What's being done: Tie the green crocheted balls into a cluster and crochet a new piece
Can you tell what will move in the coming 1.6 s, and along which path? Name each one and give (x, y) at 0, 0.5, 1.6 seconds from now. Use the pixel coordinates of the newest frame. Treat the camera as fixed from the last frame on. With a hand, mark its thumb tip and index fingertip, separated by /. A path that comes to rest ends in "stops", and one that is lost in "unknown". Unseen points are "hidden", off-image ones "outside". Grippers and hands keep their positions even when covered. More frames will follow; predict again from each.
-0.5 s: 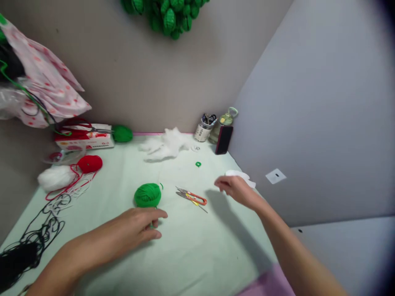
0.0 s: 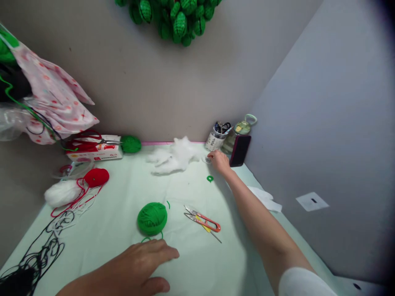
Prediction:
left hand: (164, 288)/(179, 257) (164, 282)/(178, 257) (158, 274)/(179, 253)

